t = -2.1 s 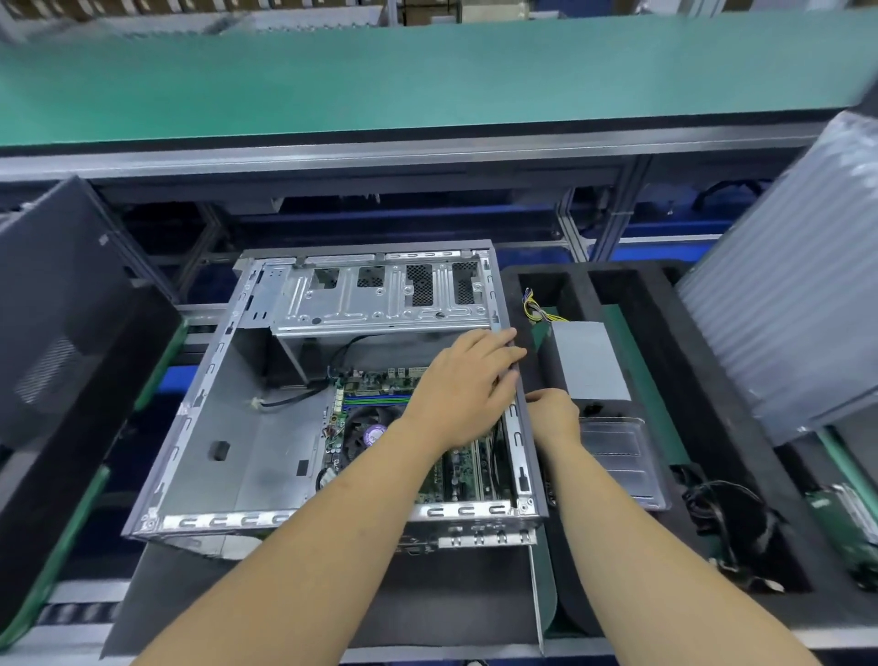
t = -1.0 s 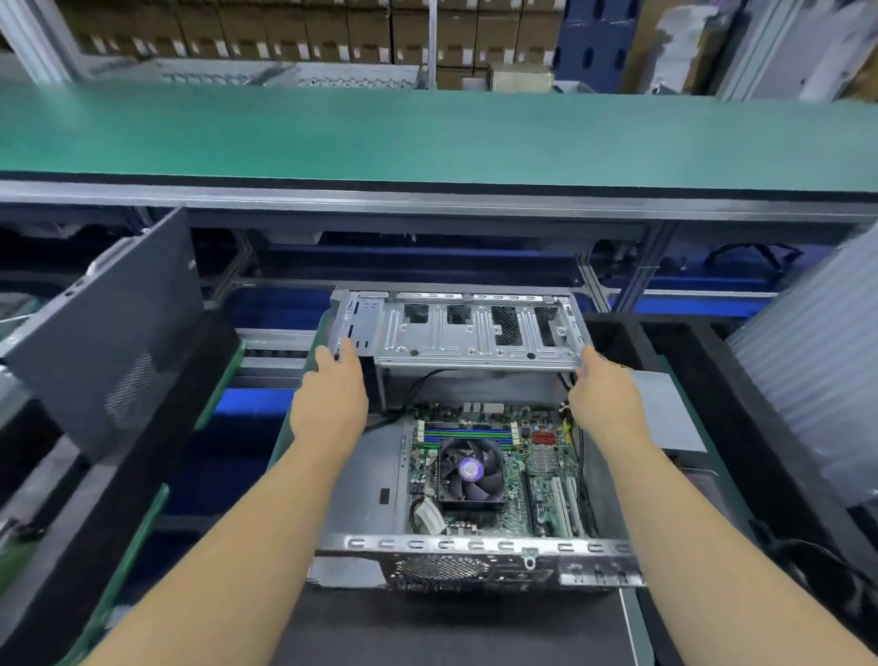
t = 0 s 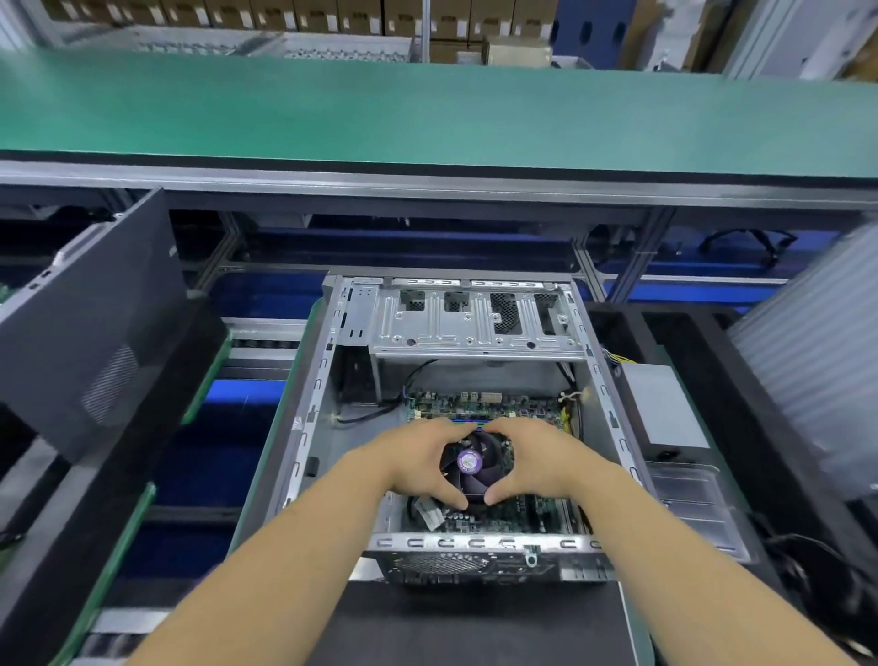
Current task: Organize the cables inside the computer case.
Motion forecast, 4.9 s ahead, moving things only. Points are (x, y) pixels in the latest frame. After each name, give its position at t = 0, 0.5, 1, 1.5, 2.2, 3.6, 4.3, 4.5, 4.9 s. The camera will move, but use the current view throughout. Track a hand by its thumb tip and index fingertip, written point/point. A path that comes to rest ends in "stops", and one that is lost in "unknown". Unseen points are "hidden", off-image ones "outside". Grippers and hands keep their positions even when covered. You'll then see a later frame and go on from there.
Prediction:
black fan cable with white label: (427, 514) (427, 514) (427, 514) (427, 514) (427, 514) (427, 514) (427, 514) (427, 514) (409, 525)
left hand: (468, 506)/(485, 429) (444, 428)/(447, 436) (414, 443)/(412, 440) (396, 438)/(395, 438) (405, 411)/(400, 413) (411, 405)/(401, 406) (430, 436)/(419, 439) (458, 418)/(439, 427) (486, 449)/(468, 444)
right hand: (481, 503)/(476, 429) (509, 427)/(512, 418) (517, 439)/(526, 446) (533, 421)/(541, 419) (526, 421)/(524, 428) (493, 397)/(485, 403) (442, 440)/(464, 461) (457, 526)/(478, 535) (432, 534)/(436, 535)

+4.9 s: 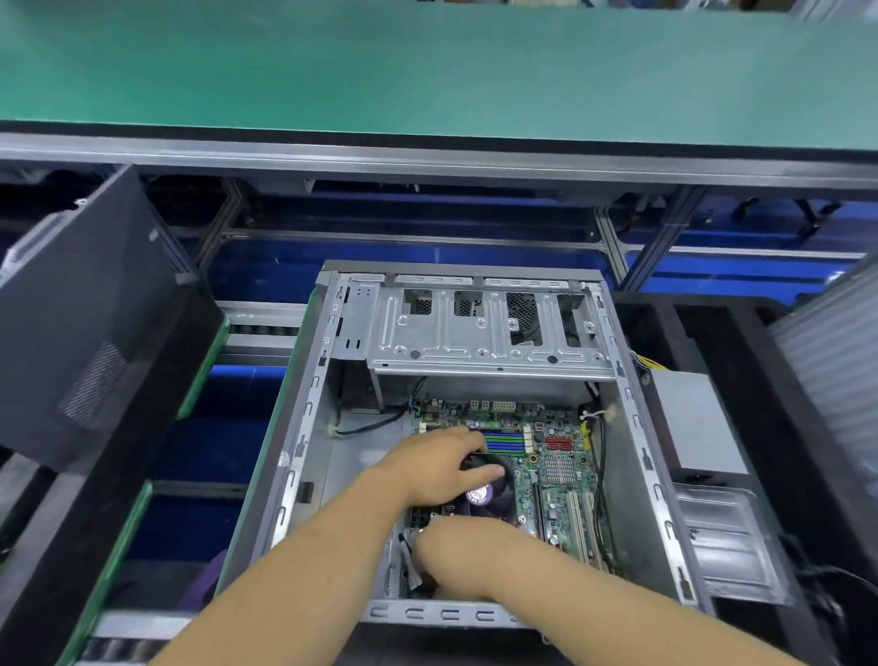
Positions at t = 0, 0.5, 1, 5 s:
black fan cable with white label: (410, 560) (404, 549) hidden (428, 574)
left hand: (497, 470)/(477, 458) (496, 466)/(478, 455) (497, 464)/(472, 466) (540, 486)/(523, 460)
right hand: (436, 565)/(440, 564) (428, 551)/(438, 550) (419, 557)/(429, 562) (554, 432)/(538, 437)

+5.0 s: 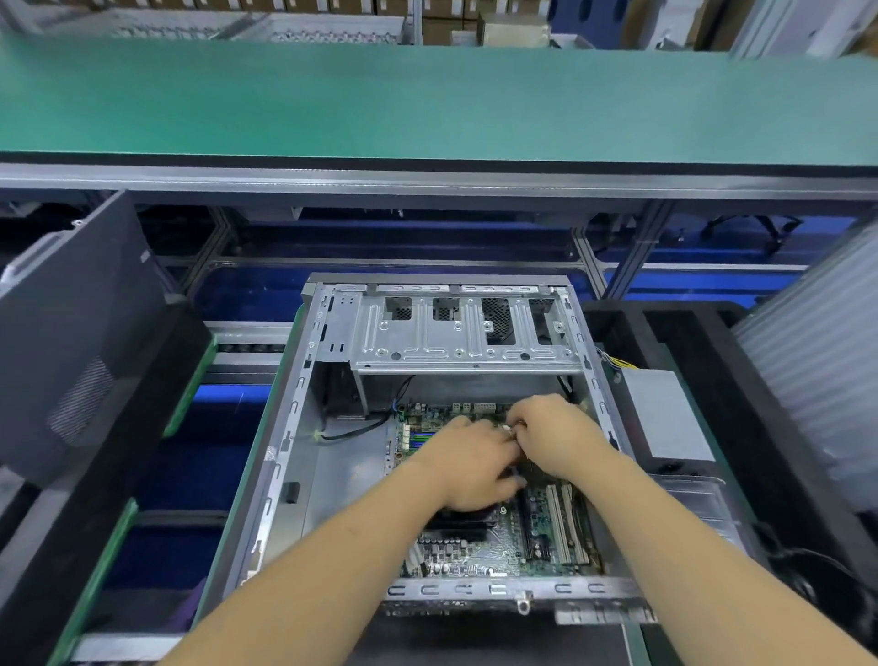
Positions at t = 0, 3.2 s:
left hand: (519, 480)/(503, 458) (462, 433)/(447, 451)
right hand: (530, 428)/(516, 435) (498, 419)/(522, 457)

